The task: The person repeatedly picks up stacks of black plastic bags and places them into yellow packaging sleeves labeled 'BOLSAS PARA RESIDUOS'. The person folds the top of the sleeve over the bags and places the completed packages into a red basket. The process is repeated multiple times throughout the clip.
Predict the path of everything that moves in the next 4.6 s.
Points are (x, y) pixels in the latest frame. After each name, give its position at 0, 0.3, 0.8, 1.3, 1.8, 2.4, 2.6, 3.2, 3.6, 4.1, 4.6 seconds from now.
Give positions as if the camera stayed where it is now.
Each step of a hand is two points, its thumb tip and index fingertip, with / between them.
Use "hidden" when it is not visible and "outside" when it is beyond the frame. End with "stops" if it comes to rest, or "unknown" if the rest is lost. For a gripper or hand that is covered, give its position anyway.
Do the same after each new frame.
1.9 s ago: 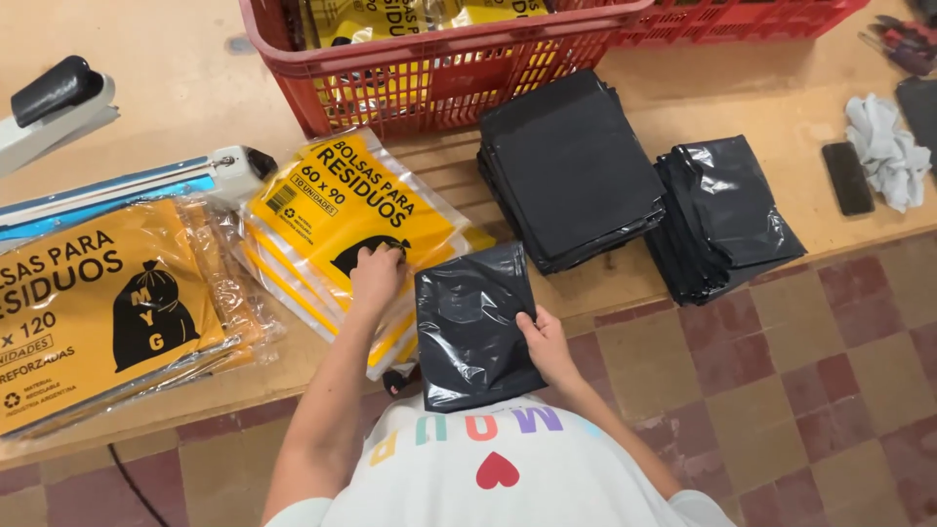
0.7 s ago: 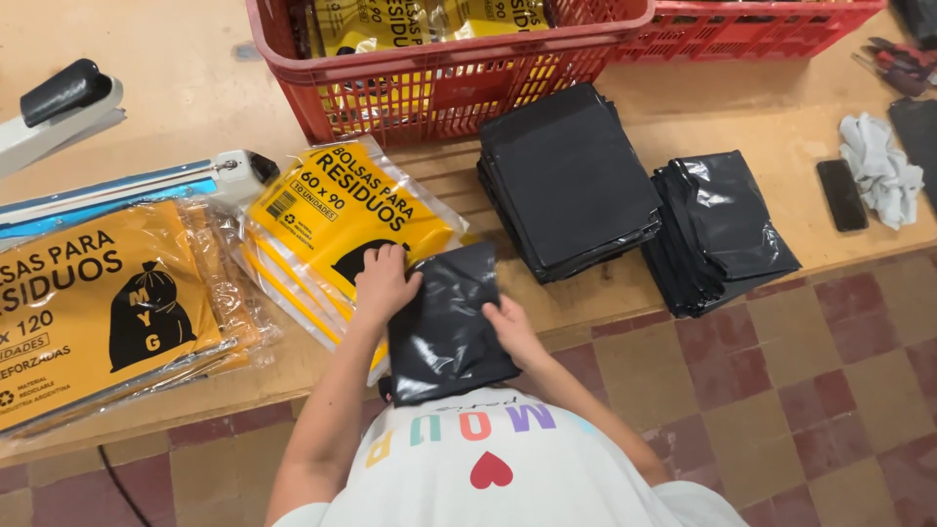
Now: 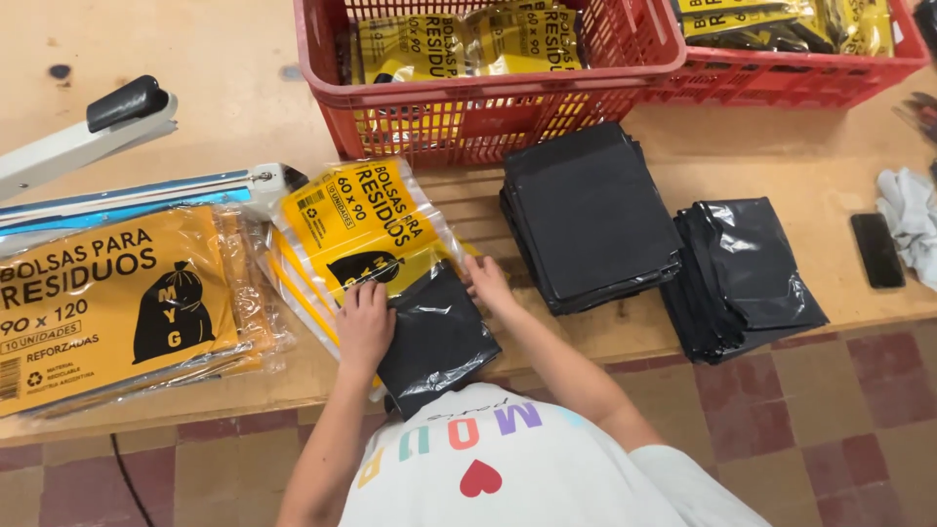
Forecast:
folded black bag bundle: (432, 334) (424, 332) (422, 332) (423, 319) (393, 295) (410, 232) (424, 29) hidden hidden hidden hidden
yellow 60x90 packaging sleeve: (366, 231) (365, 233) (381, 254) (398, 263) (375, 287) (409, 218) (425, 24) (399, 50) stops
folded black bag bundle: hidden hidden hidden hidden hidden hidden hidden (600, 212) (600, 212) (596, 210) (391, 302)
yellow 60x90 packaging sleeve: hidden hidden hidden hidden hidden (390, 355) (387, 337) (375, 333) (398, 314) (376, 318) (356, 239)
left hand: (391, 310)/(383, 287) (361, 322)/(340, 309) (363, 352)/(354, 343) (365, 347)/(353, 347) (374, 327)/(361, 331) (430, 363)/(422, 326) (432, 355)/(422, 341) (432, 346)/(419, 302) (427, 303)/(386, 263) (415, 303)/(410, 292) (334, 308)/(323, 297)
right hand: (467, 254)/(470, 264) (456, 265)/(454, 267) (467, 291)/(475, 295) (477, 281)/(487, 284) (438, 310)/(417, 300) (457, 160)/(434, 153) outside (499, 196)/(505, 183) (535, 239)/(543, 215) (542, 241)/(540, 229) (440, 363)/(422, 338)

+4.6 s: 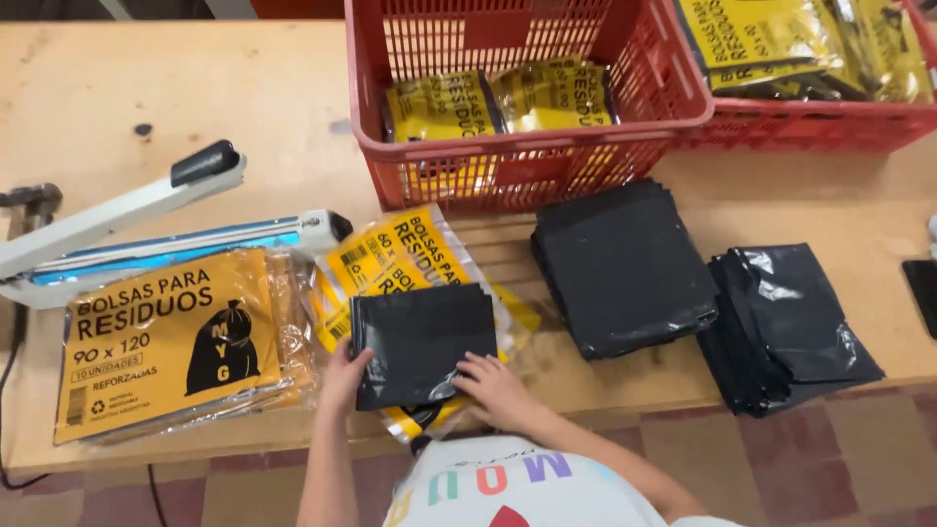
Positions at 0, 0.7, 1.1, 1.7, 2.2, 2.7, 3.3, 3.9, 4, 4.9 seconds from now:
folded black bag bundle: (425, 344) (436, 344) (501, 330) (542, 360) (513, 376) (510, 390) (499, 420) (497, 424) (498, 418) (496, 412)
yellow 60x90 packaging sleeve: (410, 278) (410, 278) (404, 347) (395, 309) (390, 295) (384, 293) (374, 303) (384, 305) (384, 300) (386, 290)
left hand: (369, 349)/(359, 336) (381, 331)/(377, 323) (429, 355)/(416, 338) (430, 354)/(431, 341) (440, 337)/(440, 344) (440, 336)/(437, 336) (434, 339)/(434, 341) (438, 348)/(436, 347) (443, 359)/(435, 342) (438, 341)/(437, 343)
right hand: (471, 406)/(453, 381) (472, 363)/(468, 332) (539, 318)/(539, 307) (582, 357)/(581, 340) (556, 366)/(552, 351) (553, 384)/(549, 370) (546, 417)/(548, 403) (543, 421)/(546, 408) (546, 414)/(548, 402) (540, 407)/(541, 399)

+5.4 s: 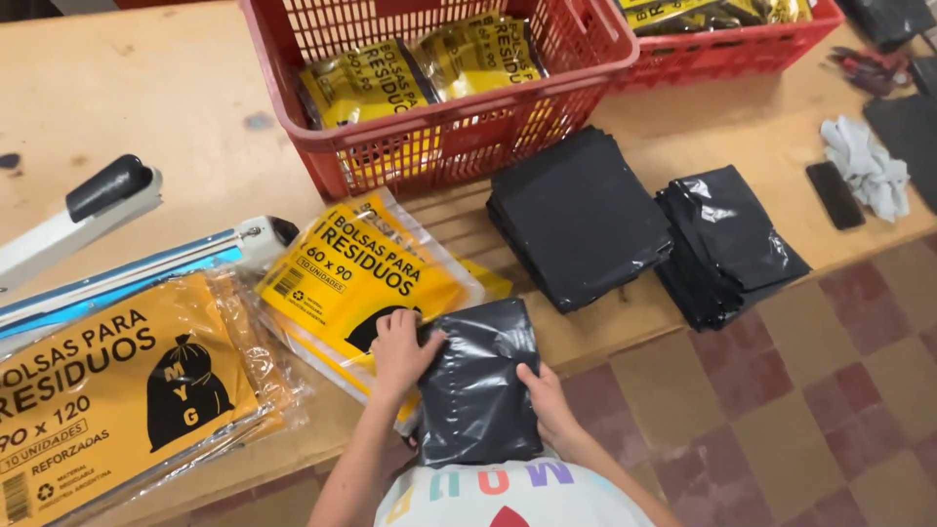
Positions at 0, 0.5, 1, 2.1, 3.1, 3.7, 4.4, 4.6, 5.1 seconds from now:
folded black bag bundle: (479, 384) (458, 392) (442, 370) (429, 350) hidden hidden hidden hidden (420, 150)
yellow 60x90 packaging sleeve: (363, 290) (348, 302) (333, 275) (406, 310) (373, 326) (372, 321) (352, 319) (355, 326) (392, 116)
left hand: (440, 332)/(419, 321) (421, 316)/(420, 312) (368, 349)/(361, 334) unknown
right hand: (517, 366)/(512, 359) (463, 361)/(455, 355) (444, 290)/(443, 291) (478, 320)/(480, 323) (482, 347)/(468, 308) (492, 314)/(486, 306) (431, 406)/(403, 364) (414, 360)/(400, 354) (477, 66)/(452, 73)

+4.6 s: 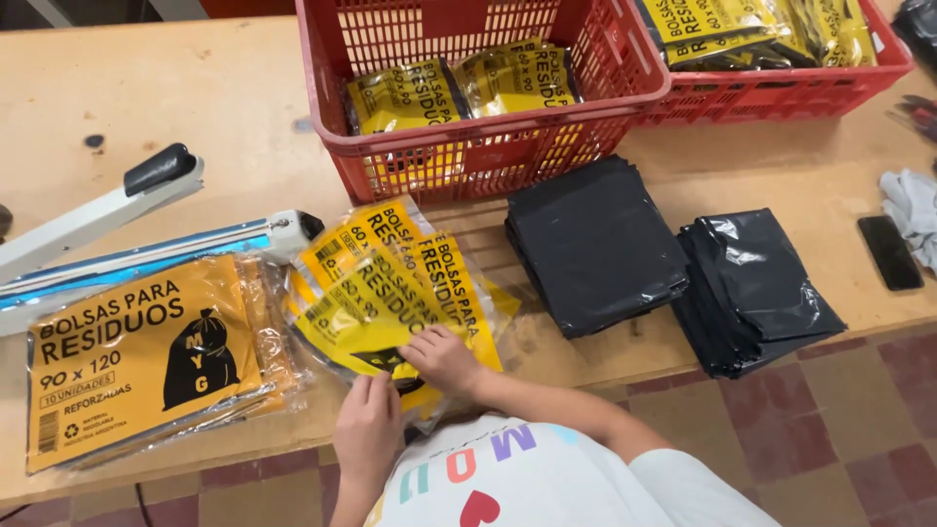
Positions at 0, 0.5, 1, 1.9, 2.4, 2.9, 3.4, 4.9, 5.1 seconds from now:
yellow 60x90 packaging sleeve: (369, 319) (422, 124) (421, 88) stops
folded black bag bundle: hidden hidden (611, 240) (535, 247) (440, 320) (472, 329) (520, 323) (437, 363) (434, 364)
yellow 60x90 packaging sleeve: (454, 300) (454, 300) (423, 316) (403, 260) (403, 260) (403, 260) (378, 279) (371, 276) (370, 280)
left hand: (386, 384)/(388, 383) (386, 409)/(385, 404) (443, 379)/(437, 366) (397, 288)/(397, 278) (375, 324)/(364, 315) (427, 317)/(428, 309) (426, 355)/(420, 339) (375, 359)/(370, 342) (371, 372)/(364, 361)
right hand: (412, 357)/(398, 349) (470, 78)/(448, 83) (469, 201)/(483, 193) (498, 299)/(501, 296) (469, 373)/(458, 341) (482, 309)/(490, 269) (551, 303)/(547, 290) (467, 286)/(474, 289) (457, 288)/(458, 290)

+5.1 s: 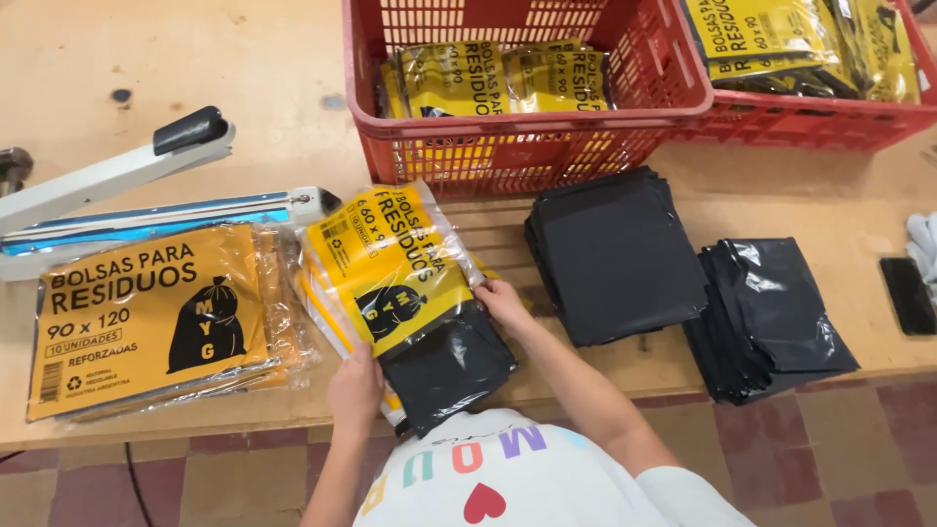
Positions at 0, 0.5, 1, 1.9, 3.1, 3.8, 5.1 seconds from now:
folded black bag bundle: (444, 363) (455, 368) (452, 331) (468, 338) outside hidden hidden
yellow 60x90 packaging sleeve: (388, 271) (442, 314) (446, 310) (460, 319) outside (499, 82) (499, 82)
yellow 60x90 packaging sleeve: hidden hidden hidden hidden hidden (438, 360) (392, 304)
left hand: (379, 364)/(373, 351) (400, 398)/(394, 384) (409, 323)/(405, 312) (410, 346)/(395, 332) unknown
right hand: (472, 288)/(472, 290) (513, 355)/(519, 370) (441, 380)/(463, 280) (477, 287)/(498, 314) outside (498, 274)/(484, 271) (551, 295)/(551, 264)

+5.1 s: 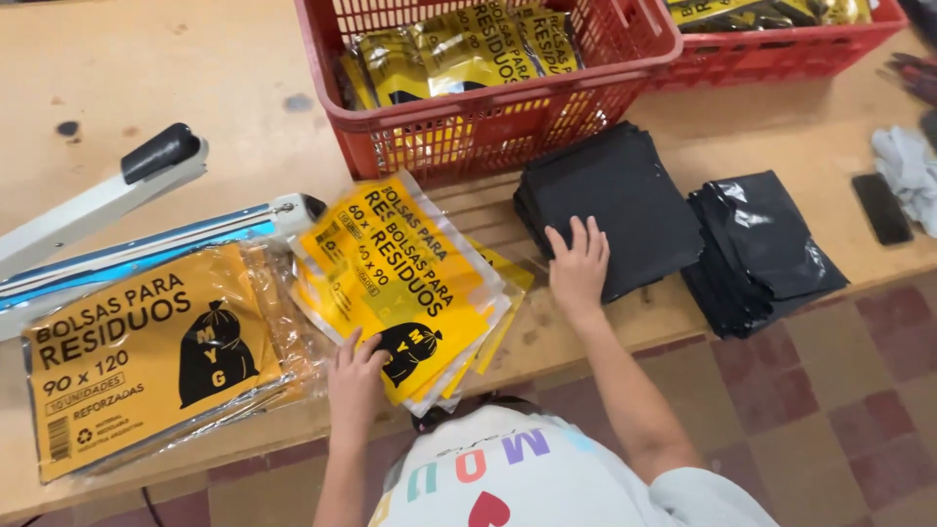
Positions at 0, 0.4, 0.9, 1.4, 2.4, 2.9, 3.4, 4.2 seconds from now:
yellow 60x90 packaging sleeve: (403, 293) (394, 270) (385, 256) (385, 256) (398, 249) (398, 244) (402, 242) (434, 268)
folded black bag bundle: (612, 208) (617, 203) (450, 310) (477, 321) (513, 352) (512, 344) (482, 352) (470, 349)
left hand: (382, 370)/(389, 357) (432, 332)/(412, 301) (387, 305)/(374, 298) (421, 311)/(425, 305) (443, 296)/(439, 295) (441, 293)/(440, 293) (450, 286)/(444, 277) (406, 362)/(402, 352)
right hand: (553, 260)/(549, 229) (572, 249)/(575, 240) (453, 390)/(447, 364) (503, 280)/(498, 275) (555, 334)/(550, 339) (555, 334)/(550, 345) (496, 334)/(494, 329) (505, 296)/(513, 305)

